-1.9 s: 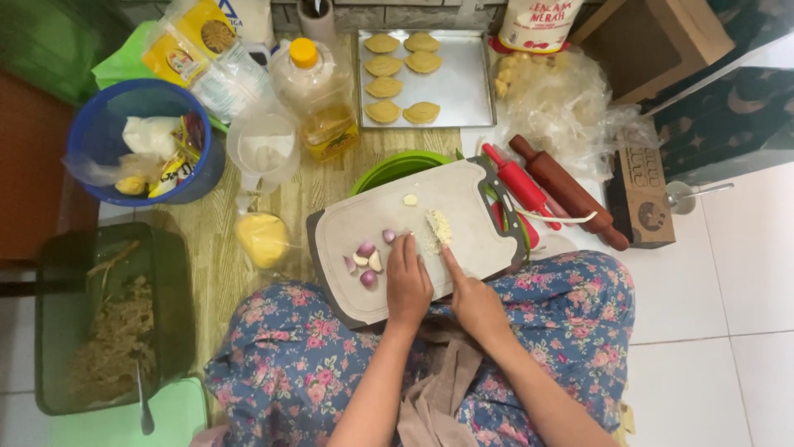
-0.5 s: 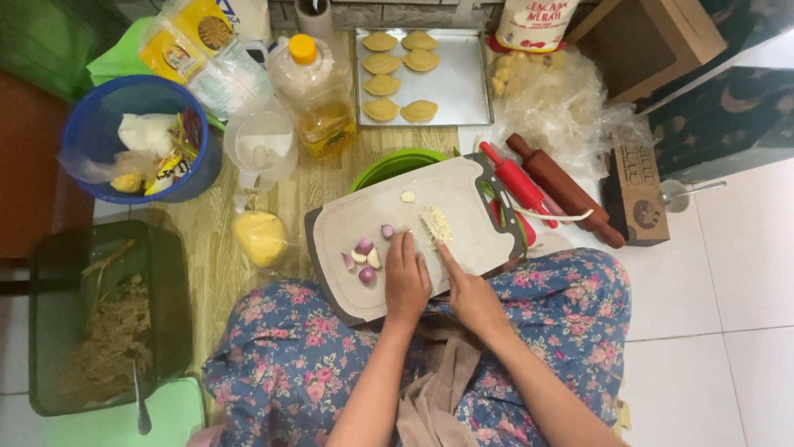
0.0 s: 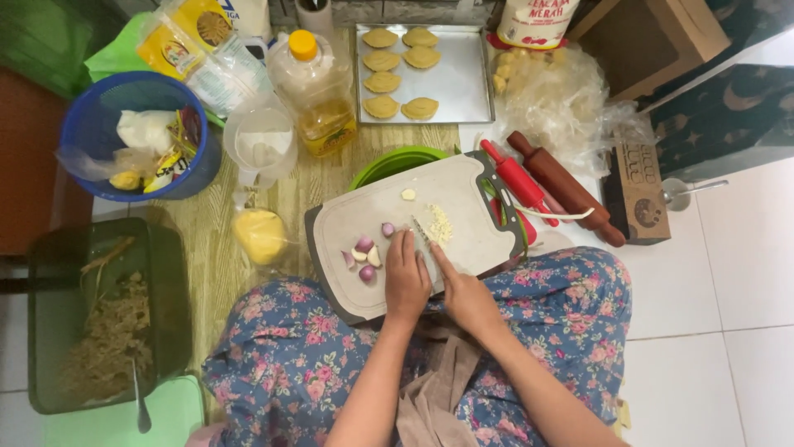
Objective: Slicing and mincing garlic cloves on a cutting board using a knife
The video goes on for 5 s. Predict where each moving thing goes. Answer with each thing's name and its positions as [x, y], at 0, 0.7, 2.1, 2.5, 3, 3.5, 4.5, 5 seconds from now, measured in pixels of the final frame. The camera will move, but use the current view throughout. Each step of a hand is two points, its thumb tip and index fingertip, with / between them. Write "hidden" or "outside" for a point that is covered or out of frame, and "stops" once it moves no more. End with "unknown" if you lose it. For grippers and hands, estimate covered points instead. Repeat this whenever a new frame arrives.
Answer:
small kitchen knife: [424, 236] [440, 229] [435, 227] [436, 230] [446, 226] [441, 229] [445, 226] [448, 226]
right hand: [446, 278]/[432, 243] [457, 269]/[444, 237] [452, 269]/[439, 235] [453, 269]/[439, 236] [459, 259]/[449, 224] [457, 271]/[445, 236] [463, 266]/[452, 234] [465, 266]/[454, 235]

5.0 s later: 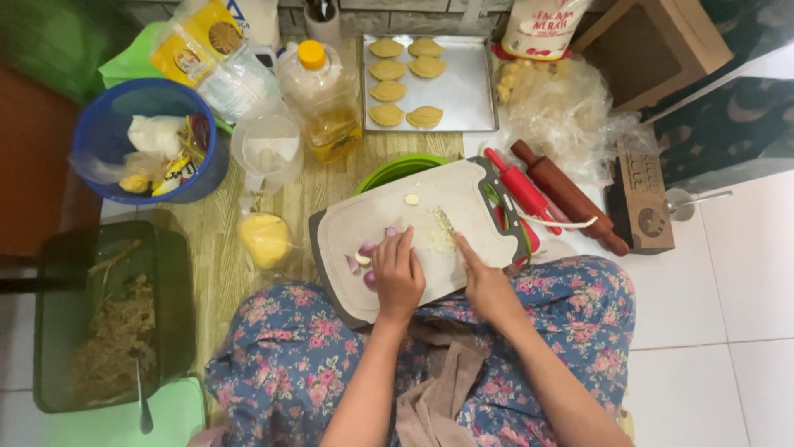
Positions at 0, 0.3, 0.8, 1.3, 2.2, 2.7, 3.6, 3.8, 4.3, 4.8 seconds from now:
small kitchen knife: [450, 228] [445, 229] [433, 233] [438, 233] [432, 231] [441, 230] [446, 233] [451, 231] [444, 230] [445, 226]
left hand: [411, 248]/[413, 226] [420, 245]/[418, 235] [407, 245]/[413, 230] [405, 252]/[411, 231] [411, 255]/[418, 235] [411, 255]/[420, 235] [404, 210]/[408, 196] [404, 208]/[413, 192] [421, 233]/[428, 235] [423, 235]/[423, 235]
right hand: [467, 269]/[457, 237] [463, 273]/[449, 237] [453, 277]/[439, 241] [452, 271]/[440, 238] [448, 281]/[440, 239] [456, 269]/[445, 236] [463, 271]/[449, 238] [467, 270]/[455, 236] [461, 270]/[448, 236] [461, 264]/[451, 233]

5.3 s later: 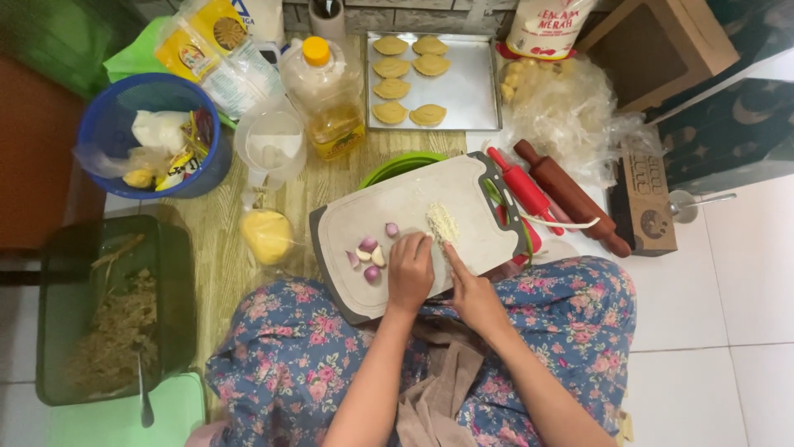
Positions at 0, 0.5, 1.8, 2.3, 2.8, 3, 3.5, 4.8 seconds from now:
small kitchen knife: [440, 237] [435, 238] [433, 239] stops

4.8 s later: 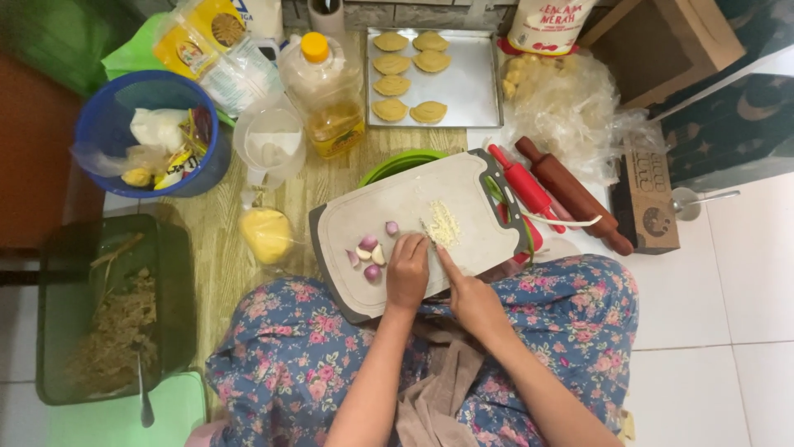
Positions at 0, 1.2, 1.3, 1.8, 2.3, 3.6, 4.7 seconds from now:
small kitchen knife: [429, 235] [423, 234] [426, 233] [426, 237] [422, 236] [459, 227] [454, 245]
right hand: [455, 281]/[441, 246] [449, 277]/[434, 243] [448, 276]/[435, 243] [449, 281]/[435, 248] [447, 277]/[433, 245] [475, 270]/[466, 231] [469, 280]/[459, 246]

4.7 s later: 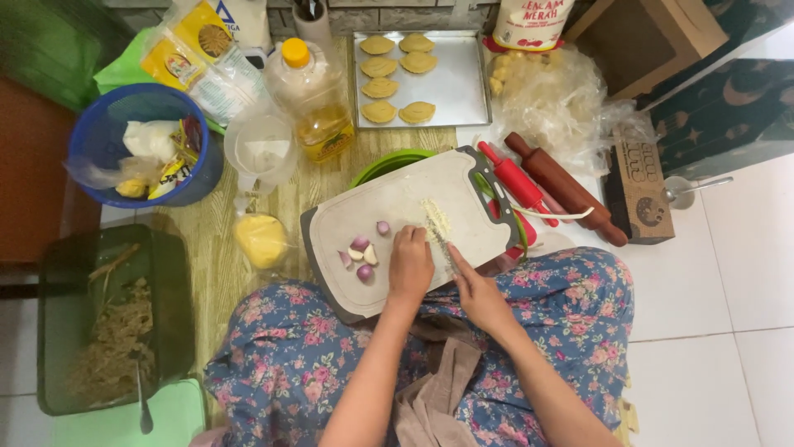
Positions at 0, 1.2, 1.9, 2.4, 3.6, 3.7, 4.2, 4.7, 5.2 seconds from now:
small kitchen knife: [442, 243] [422, 236] [418, 236] [417, 237] [413, 237] [413, 236] [412, 240] stops
left hand: [424, 246]/[426, 235] [420, 246]/[424, 243] [418, 248]/[422, 245] [417, 247]/[422, 247] [418, 250]/[419, 250] [416, 248]/[418, 250] [414, 250]/[417, 252] [417, 250]/[418, 255] [412, 247]/[411, 241]
right hand: [457, 278]/[447, 244] [447, 278]/[432, 246] [442, 284]/[427, 248] [442, 286]/[426, 251] [440, 286]/[422, 252] [440, 284]/[424, 249] [440, 290]/[423, 255] stops

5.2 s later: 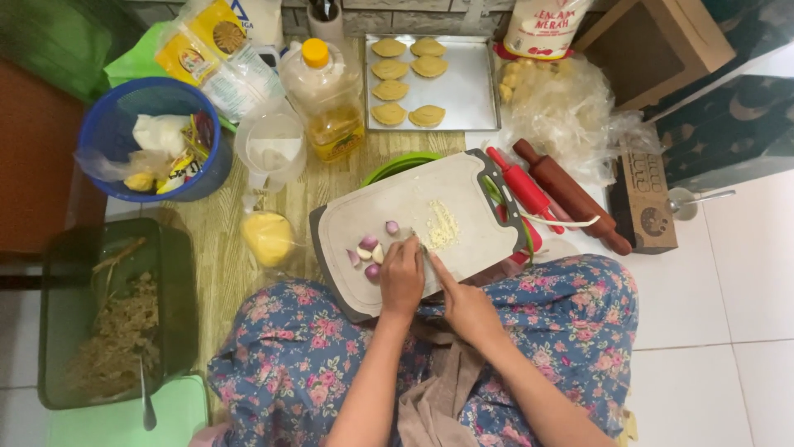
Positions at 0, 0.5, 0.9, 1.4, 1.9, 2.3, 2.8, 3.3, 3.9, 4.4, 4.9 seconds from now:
small kitchen knife: [422, 246] [420, 247] [424, 248] [438, 234] [436, 238] [435, 235] [432, 236] [422, 241] [429, 238] stops
left hand: [418, 249]/[418, 243] [418, 252]/[417, 249] [401, 250]/[405, 235] [417, 258]/[422, 243] stops
right hand: [447, 289]/[432, 257] [444, 291]/[430, 258] [449, 288]/[435, 256] [458, 275]/[444, 242] [457, 282]/[444, 248] [455, 278]/[442, 245] [450, 279]/[437, 245] [449, 288]/[432, 252] [449, 282]/[435, 248] stops

